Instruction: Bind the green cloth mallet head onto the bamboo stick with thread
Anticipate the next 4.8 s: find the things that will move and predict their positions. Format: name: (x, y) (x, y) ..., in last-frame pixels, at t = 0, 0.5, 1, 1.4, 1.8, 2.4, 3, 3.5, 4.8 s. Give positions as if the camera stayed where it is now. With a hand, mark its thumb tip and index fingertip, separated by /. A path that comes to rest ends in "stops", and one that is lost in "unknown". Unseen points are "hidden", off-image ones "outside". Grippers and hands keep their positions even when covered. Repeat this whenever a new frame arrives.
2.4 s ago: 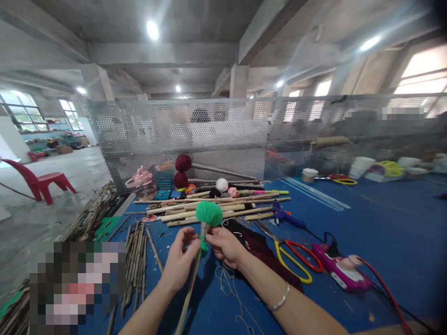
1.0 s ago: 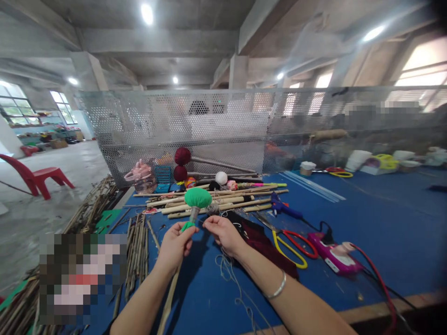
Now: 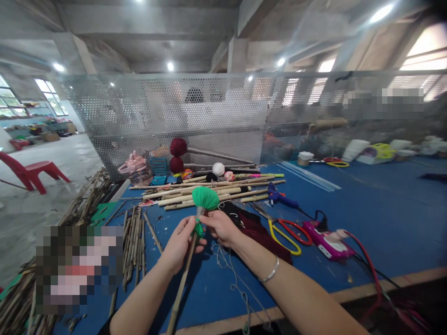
bamboo stick with green mallet head: (200, 213) (190, 209) (192, 210) (193, 212) (194, 214) (199, 215) (197, 212) (198, 210) (201, 215)
left hand: (198, 219)/(199, 221) (191, 217)/(189, 220) (193, 217)/(191, 219) (195, 219)/(191, 221) (195, 223)/(193, 222) (197, 223)/(199, 228) (200, 223)/(194, 223) (199, 223)/(194, 222) (199, 224)/(202, 225)
right hand: (199, 217)/(201, 223) (198, 221)/(203, 229) (204, 214)/(206, 221) (198, 226)/(197, 216) (197, 224)/(200, 228) (202, 222)/(196, 216) stops

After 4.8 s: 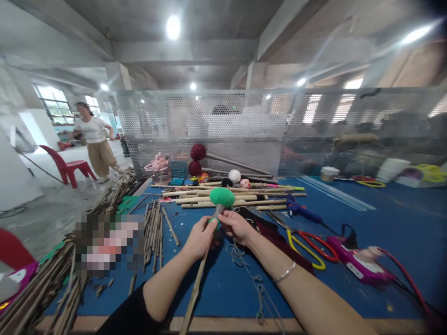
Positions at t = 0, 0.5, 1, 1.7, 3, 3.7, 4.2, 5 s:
bamboo stick with green mallet head: (219, 211) (218, 214) (220, 209) (216, 211) (214, 211) (215, 215) (206, 210) (207, 213)
left hand: (217, 218)/(218, 222) (219, 226)/(213, 222) (221, 221)/(215, 224) (218, 223)/(213, 222) (215, 222)/(211, 222) (214, 214)/(212, 225) (206, 211)/(207, 219) (209, 212)/(208, 222)

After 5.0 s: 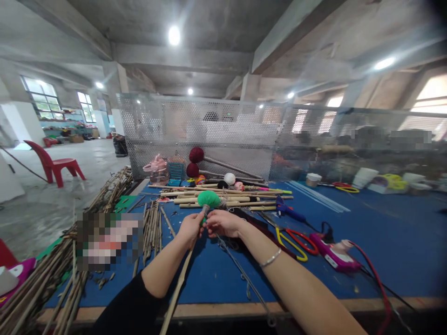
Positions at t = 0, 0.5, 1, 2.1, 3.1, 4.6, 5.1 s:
bamboo stick with green mallet head: (205, 210) (206, 207) (209, 205) (212, 208) (217, 205) (214, 209) (213, 211)
grey binding thread: (229, 253) (231, 248) (234, 247) (232, 244) (233, 244) (232, 246) (228, 244)
left hand: (207, 209)/(206, 219) (204, 208)/(205, 214) (209, 210)/(207, 213) (213, 219)/(209, 215) (216, 214)/(212, 216) (210, 211)/(210, 218) (216, 225)/(209, 225)
right hand: (206, 221)/(208, 219) (208, 212)/(209, 217) (211, 211)/(211, 217) (214, 213)/(217, 216) (217, 208)/(215, 211) (214, 211)/(218, 216) (209, 212)/(214, 218)

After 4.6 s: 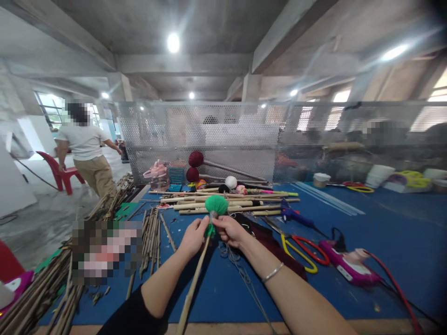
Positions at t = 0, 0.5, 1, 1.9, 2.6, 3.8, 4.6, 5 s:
grey binding thread: (233, 257) (228, 254) (233, 262) (235, 258) (236, 259) (235, 262) (236, 261) (222, 258)
left hand: (209, 218)/(210, 226) (215, 233)/(208, 233) (214, 223)/(214, 229) (215, 222)/(211, 226) (213, 227)/(210, 224) (217, 226)/(213, 235) (214, 230)/(210, 235) (215, 222)/(213, 230)

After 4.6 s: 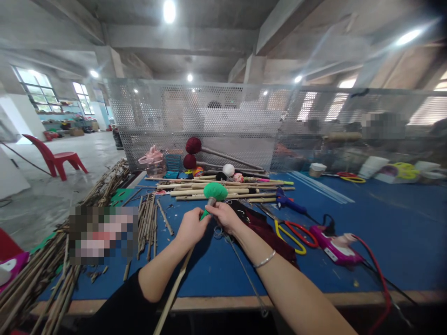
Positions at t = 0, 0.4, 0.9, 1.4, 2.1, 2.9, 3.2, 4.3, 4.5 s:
grey binding thread: (230, 244) (217, 240) (216, 241) (215, 238) (219, 236) (217, 236) (216, 237) (218, 235) (221, 235)
left hand: (210, 215)/(206, 220) (211, 207)/(209, 215) (211, 212)/(205, 210) (211, 209)/(212, 215) (207, 212)/(204, 209) (212, 215)/(205, 211) (208, 211)/(203, 211) (213, 216)/(206, 216) (211, 212)/(207, 212)

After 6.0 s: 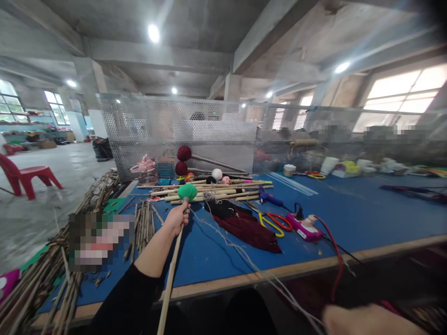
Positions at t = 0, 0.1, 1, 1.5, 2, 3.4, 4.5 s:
bamboo stick with green mallet head: (185, 203) (187, 204) (188, 202) (186, 202) (190, 202) (186, 203) (198, 197)
grey binding thread: hidden (232, 248) (224, 225) (231, 227) (230, 224) (233, 229) (235, 238)
left hand: (189, 199)/(190, 206) (190, 200)/(191, 206) (190, 201)/(193, 206) (189, 199)/(190, 205) (190, 200)/(193, 208) (189, 200)/(189, 209) (202, 197)/(203, 205)

